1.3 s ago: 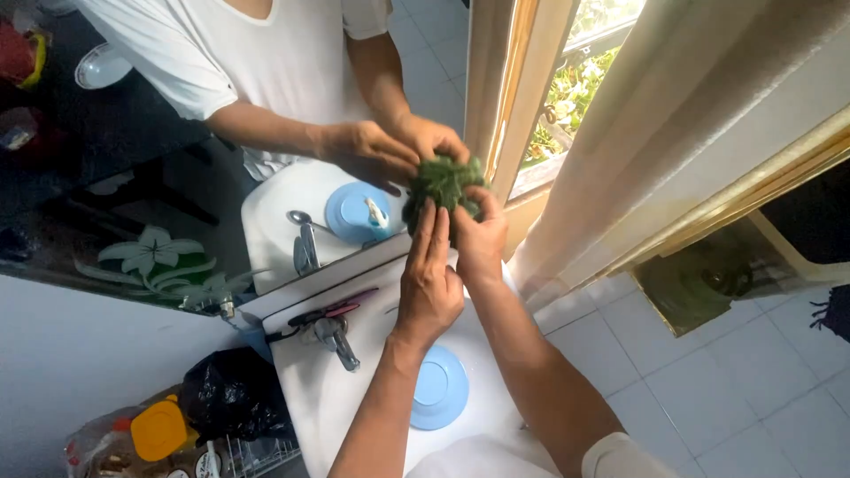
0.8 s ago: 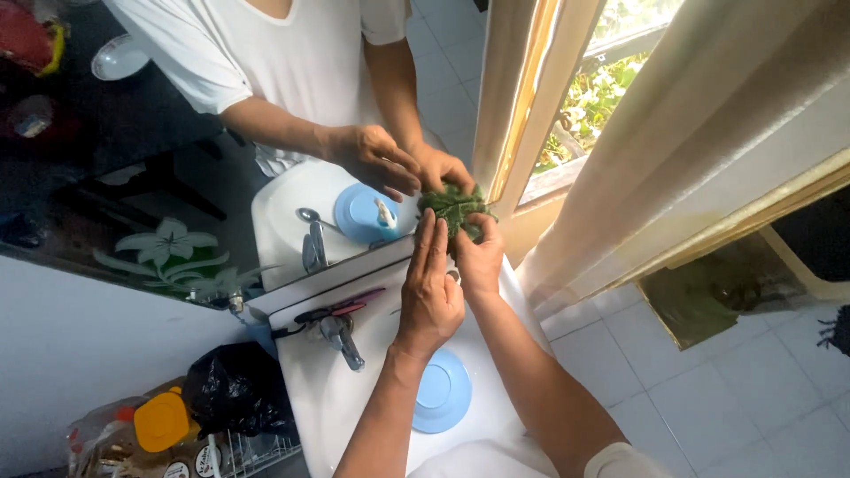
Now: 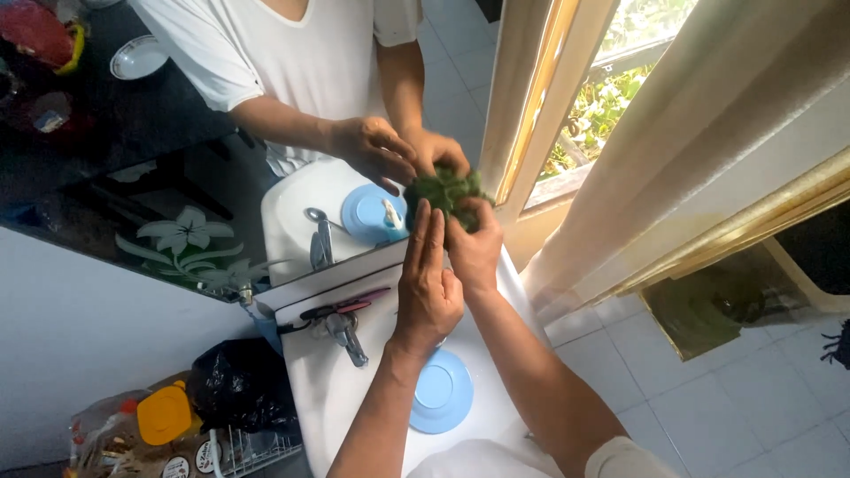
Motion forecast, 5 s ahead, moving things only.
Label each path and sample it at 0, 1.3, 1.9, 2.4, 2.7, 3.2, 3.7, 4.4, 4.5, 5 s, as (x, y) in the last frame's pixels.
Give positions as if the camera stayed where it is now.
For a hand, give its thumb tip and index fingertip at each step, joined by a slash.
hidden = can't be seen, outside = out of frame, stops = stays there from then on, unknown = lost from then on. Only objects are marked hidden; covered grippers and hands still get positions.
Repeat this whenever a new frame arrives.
green cloth: (452, 200) (449, 212) (467, 168) (486, 136) (499, 171) (520, 114) (493, 194) (494, 163) (498, 159) (490, 167)
left hand: (440, 270)/(434, 209) (425, 269)/(422, 205) (444, 261)/(452, 194) (459, 244)/(471, 177) (455, 250)/(471, 186) (470, 250)/(492, 190) (465, 257)/(484, 200) (469, 261)/(464, 197) (470, 261)/(462, 197) (470, 266)/(458, 208)
right hand: (450, 215)/(456, 207) (440, 226)/(449, 215) (468, 185)/(480, 174) (491, 154)/(504, 137) (505, 178)/(517, 163) (530, 119)/(545, 99) (501, 203)/(510, 192) (499, 178)/(508, 162) (503, 173)/(512, 157) (499, 179)/(508, 168)

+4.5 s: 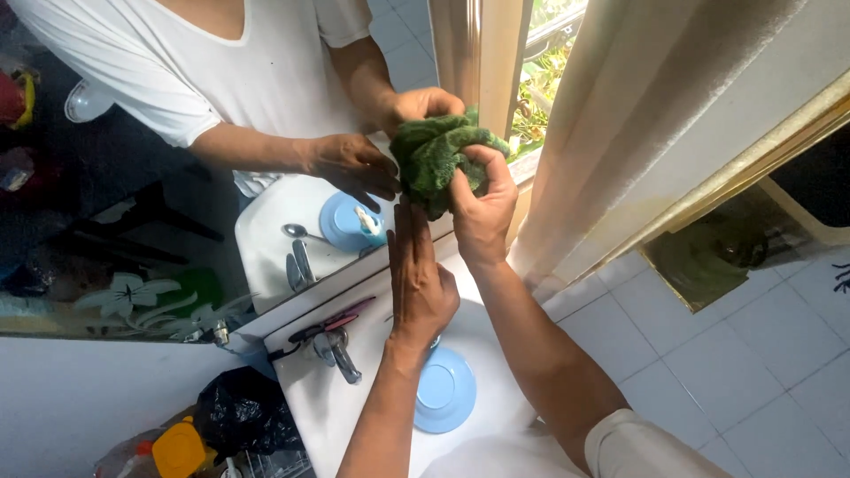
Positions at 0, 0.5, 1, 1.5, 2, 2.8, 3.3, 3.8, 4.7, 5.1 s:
green cloth: (446, 158) (442, 166) (437, 213) (428, 203) (405, 175) (409, 213) (416, 212) (428, 213) (408, 228) (391, 269)
left hand: (436, 266)/(414, 204) (437, 272)/(412, 216) (425, 272)/(402, 222) (414, 274)/(387, 226) (411, 276)/(382, 228) (397, 277)/(366, 231) (401, 275)/(374, 232) (411, 277)/(386, 230) (398, 295)/(377, 250) (401, 310)/(362, 272)
right hand: (454, 172)/(461, 153) (452, 178)/(460, 165) (444, 219)/(449, 207) (434, 216)/(440, 201) (412, 193)/(420, 175) (415, 223)/(418, 209) (419, 219)/(423, 207) (431, 219)/(436, 208) (409, 249)/(414, 230) (398, 279)/(398, 257)

